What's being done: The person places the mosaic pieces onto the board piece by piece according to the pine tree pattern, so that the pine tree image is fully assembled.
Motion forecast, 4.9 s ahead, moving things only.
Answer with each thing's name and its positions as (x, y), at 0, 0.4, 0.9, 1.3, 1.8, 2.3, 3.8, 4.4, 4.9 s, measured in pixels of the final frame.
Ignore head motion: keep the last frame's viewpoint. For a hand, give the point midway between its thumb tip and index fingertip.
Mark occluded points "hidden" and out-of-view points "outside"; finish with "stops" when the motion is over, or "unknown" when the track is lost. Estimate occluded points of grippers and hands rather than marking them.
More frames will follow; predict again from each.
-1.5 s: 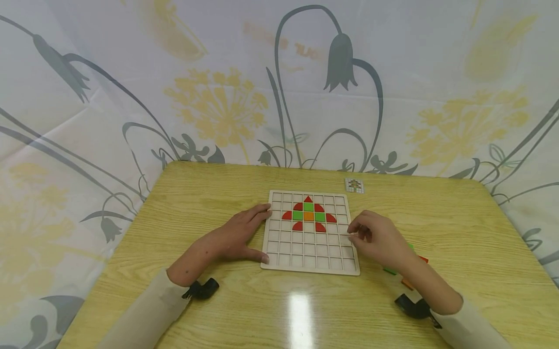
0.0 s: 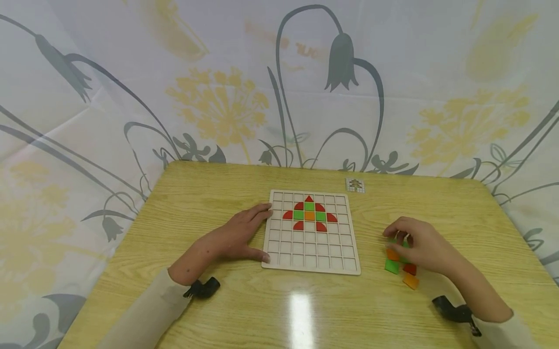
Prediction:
green square tile: (395, 244) (395, 244) (395, 244) (395, 242) (393, 240) (373, 233) (321, 222) (310, 224) (310, 226)
right hand: (386, 241) (395, 245) (395, 244) (396, 243) (395, 238) (375, 230) (324, 222) (313, 221) (314, 223)

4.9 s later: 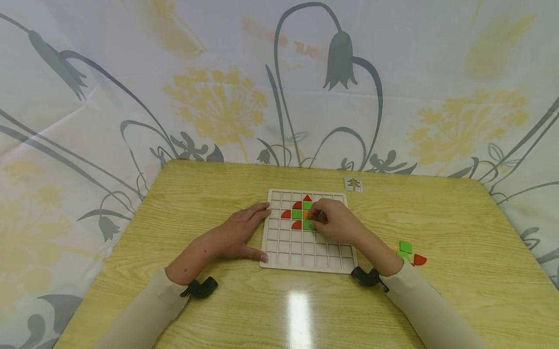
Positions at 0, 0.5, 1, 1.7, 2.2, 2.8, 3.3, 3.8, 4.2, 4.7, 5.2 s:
red quarter-circle tile: (419, 260) (419, 260) (419, 260) (419, 260) (419, 260) (419, 260) (419, 260) (419, 260) (418, 256) (419, 256) (410, 249)
right hand: (312, 222) (315, 224) (332, 227) (354, 230) (368, 234) (383, 237) (404, 243) (413, 256) (413, 258) (412, 258) (403, 252)

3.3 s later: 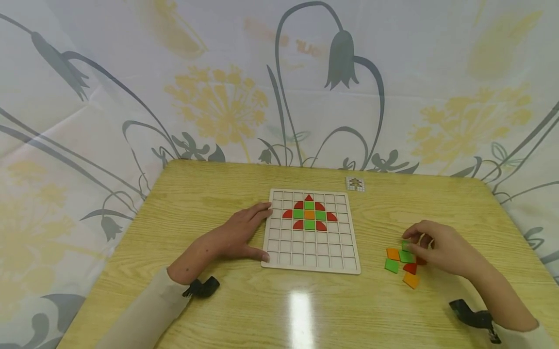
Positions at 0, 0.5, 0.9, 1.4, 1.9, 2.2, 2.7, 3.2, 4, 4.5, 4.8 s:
red quarter-circle tile: (421, 261) (421, 261) (420, 256) (421, 256) (412, 249) (399, 246) (377, 246) (356, 242) (331, 235) (322, 234) (323, 234)
right hand: (406, 243) (415, 256) (415, 258) (414, 258) (405, 252) (393, 250) (374, 248) (356, 243) (334, 236) (325, 233) (327, 232)

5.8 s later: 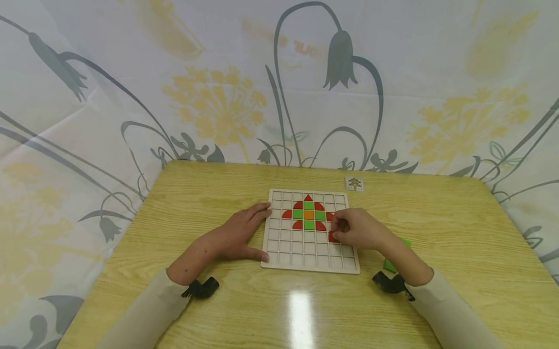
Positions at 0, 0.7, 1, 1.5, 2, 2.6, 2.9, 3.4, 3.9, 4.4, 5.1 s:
red quarter-circle tile: (408, 269) (408, 269) (408, 269) (408, 269) (408, 269) (408, 269) (408, 269) (408, 264) (408, 260) stops
right hand: (336, 233) (342, 235) (355, 236) (374, 239) (389, 244) (399, 252) (405, 261) (405, 261) (407, 258) (404, 259) (402, 262)

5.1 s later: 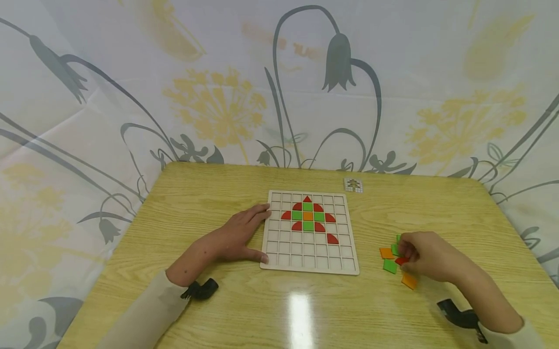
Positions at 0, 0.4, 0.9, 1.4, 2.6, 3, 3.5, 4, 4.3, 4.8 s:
red quarter-circle tile: (403, 260) (402, 262) (400, 262) (378, 250) (317, 239) (302, 236) (288, 235) stops
right hand: (400, 262) (399, 266) (397, 266) (379, 252) (321, 240) (305, 237) (293, 231) (288, 233) stops

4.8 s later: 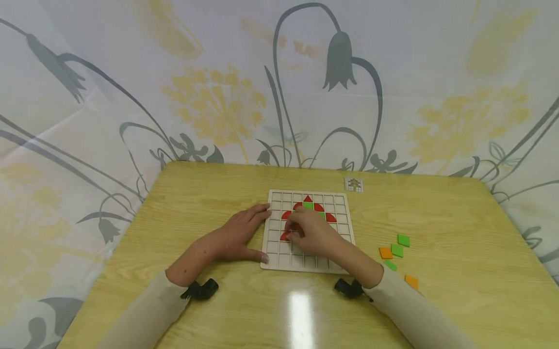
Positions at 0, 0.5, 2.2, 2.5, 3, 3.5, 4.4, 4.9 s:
green square tile: (390, 265) (390, 265) (390, 265) (390, 265) (390, 265) (389, 266) (388, 267) (370, 261)
right hand: (290, 234) (303, 238) (371, 246) (380, 253) (385, 265) (386, 268) (384, 268) (368, 259)

